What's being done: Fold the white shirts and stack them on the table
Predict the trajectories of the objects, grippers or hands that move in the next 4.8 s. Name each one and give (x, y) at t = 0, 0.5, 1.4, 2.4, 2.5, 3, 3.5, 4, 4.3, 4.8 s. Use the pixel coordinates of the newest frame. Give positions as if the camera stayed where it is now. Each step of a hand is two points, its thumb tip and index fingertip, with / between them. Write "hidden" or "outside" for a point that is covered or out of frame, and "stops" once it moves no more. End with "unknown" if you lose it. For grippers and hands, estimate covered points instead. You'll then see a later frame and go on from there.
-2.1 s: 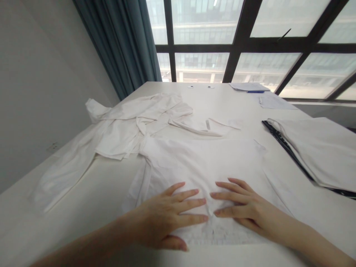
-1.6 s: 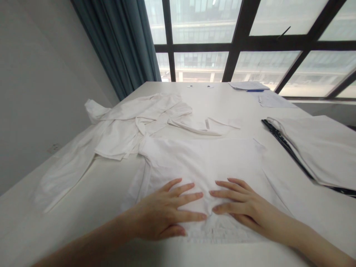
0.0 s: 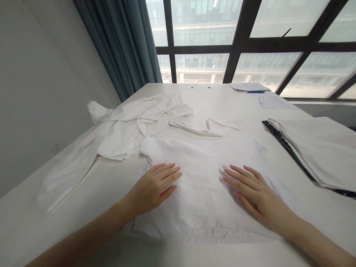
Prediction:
white shirt: (207, 185) (207, 185) (206, 184) (208, 184) (208, 184) (208, 184) (208, 184) (212, 182) (219, 181) (216, 182)
left hand: (175, 188)/(183, 177) (185, 228)/(204, 206) (186, 177)/(185, 160) (175, 153)/(174, 140) (172, 151)/(172, 139) (158, 142)/(159, 136) (155, 137)/(158, 131) (157, 136)/(160, 132) (161, 140)/(166, 135) (199, 200)/(201, 165)
right hand: (236, 192)/(222, 179) (229, 201)/(216, 181) (232, 168)/(222, 154) (240, 151)/(238, 141) (241, 152)/(239, 141) (254, 148)/(255, 139) (255, 147)/(258, 134) (257, 144)/(260, 133) (261, 142)/(261, 133) (222, 192)/(212, 164)

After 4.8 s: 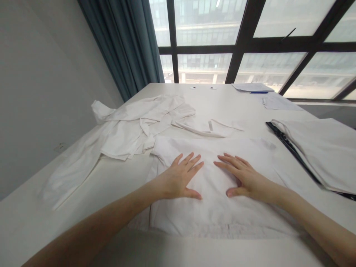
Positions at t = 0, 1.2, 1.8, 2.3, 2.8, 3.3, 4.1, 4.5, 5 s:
white shirt: (219, 183) (221, 184) (220, 184) (222, 185) (236, 193) (236, 195) (206, 202) (209, 194) (208, 191)
left hand: (202, 200)/(204, 166) (209, 248)/(227, 223) (194, 237)/(211, 209) (173, 174)/(184, 168) (179, 185)/(190, 175) (179, 181)/(183, 165) (167, 158)/(166, 144) (170, 162)/(171, 154) (161, 158)/(167, 153)
right hand: (225, 193)/(215, 164) (239, 201)/(226, 179) (275, 175)/(283, 160) (278, 176)/(280, 163) (300, 177)/(299, 164) unknown

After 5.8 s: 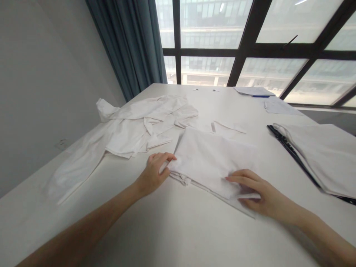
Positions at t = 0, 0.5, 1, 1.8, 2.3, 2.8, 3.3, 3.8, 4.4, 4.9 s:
left hand: (166, 168)/(176, 161) (174, 166)/(180, 165) (178, 173)/(184, 168) (178, 170)/(178, 171) (180, 177)/(183, 178) (181, 180)/(180, 176) (169, 173)/(175, 174) (174, 168)/(177, 161) (180, 178)/(188, 165) (183, 183)/(188, 161)
right hand: (240, 196)/(225, 181) (246, 170)/(241, 167) (246, 168)/(246, 176) (244, 185)/(235, 181) (249, 182)/(247, 187) (254, 182)/(251, 165) (262, 188)/(248, 198) (238, 193)/(224, 183) (240, 192)/(229, 180) (239, 185)/(226, 176)

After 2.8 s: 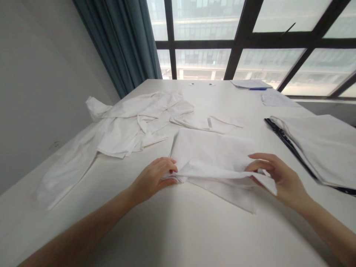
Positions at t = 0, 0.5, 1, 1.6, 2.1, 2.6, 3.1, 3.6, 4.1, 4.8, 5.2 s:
left hand: (177, 179)/(176, 174) (165, 172)/(171, 172) (169, 166)/(173, 159) (176, 176)/(183, 162) (179, 182)/(184, 159) (183, 195)/(190, 172) (179, 184)/(185, 170) (175, 186)/(177, 192) (177, 184)/(178, 187) (176, 186)/(177, 187) (177, 189)/(175, 192)
right hand: (250, 177)/(248, 161) (258, 183)/(245, 194) (236, 189)/(221, 179) (237, 187)/(225, 176) (236, 181)/(223, 172) (231, 188)/(224, 186) (233, 190)/(226, 189) (231, 192)/(226, 191) (216, 211)/(201, 197) (208, 210)/(197, 193) (213, 211)/(203, 203)

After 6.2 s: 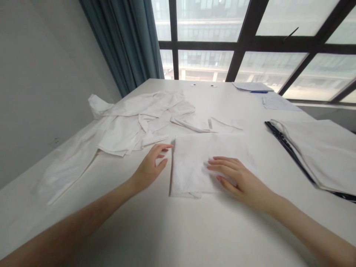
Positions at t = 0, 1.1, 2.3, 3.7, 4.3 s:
white shirt: (215, 165) (214, 183) (213, 184) (219, 190) (223, 198)
left hand: (168, 158)/(173, 146) (173, 145)/(178, 146) (188, 155)/(193, 142) (192, 155)/(191, 153) (193, 153)/(192, 152)
right hand: (218, 178)/(206, 170) (186, 202)/(170, 190) (206, 162)/(199, 148) (225, 160)/(225, 151) (215, 161)/(220, 161)

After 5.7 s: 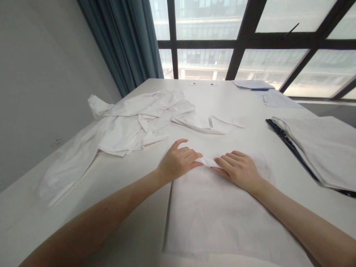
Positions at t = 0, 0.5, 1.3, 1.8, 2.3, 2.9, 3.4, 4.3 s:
white shirt: (225, 204) (222, 200) (215, 183) (215, 179) (215, 179) (213, 180) stops
left hand: (203, 163)/(201, 158) (196, 153)/(194, 153) (180, 138)/(181, 139) (175, 138)/(179, 135) (177, 141)/(181, 136) (171, 141)/(177, 143) (187, 157)/(197, 146) (194, 176)/(208, 164)
right hand: (212, 167)/(217, 166) (220, 156)/(232, 160) (234, 144)/(237, 148) (238, 142)/(239, 144) (239, 140)/(237, 141) (239, 140)/(238, 140) (219, 161)/(209, 149) (216, 163)/(210, 150)

